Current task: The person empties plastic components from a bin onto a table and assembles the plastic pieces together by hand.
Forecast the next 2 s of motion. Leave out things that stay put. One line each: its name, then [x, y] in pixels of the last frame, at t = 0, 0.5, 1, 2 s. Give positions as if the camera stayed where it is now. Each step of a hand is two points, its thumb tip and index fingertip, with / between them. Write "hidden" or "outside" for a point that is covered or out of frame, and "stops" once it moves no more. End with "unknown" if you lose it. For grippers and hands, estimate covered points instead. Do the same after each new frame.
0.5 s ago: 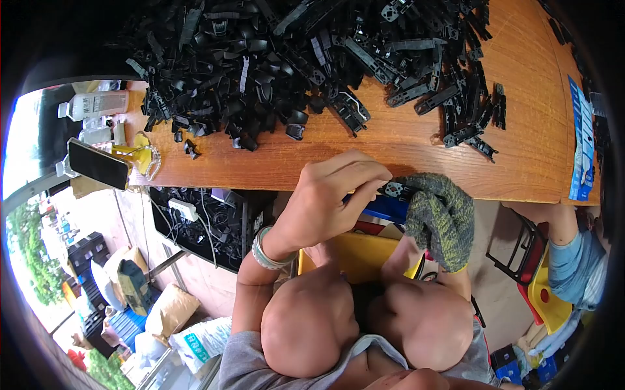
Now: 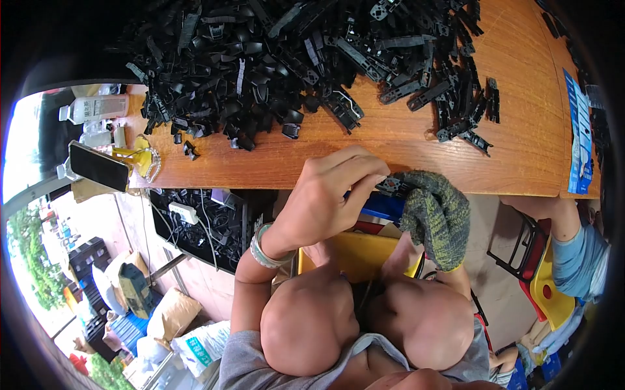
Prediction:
long black plastic piece: [340, 112] [340, 112] [340, 112] [359, 135]
left hand: [374, 173]/[380, 170] [372, 174]/[380, 170] [377, 181]/[385, 175] [346, 161]/[361, 144]

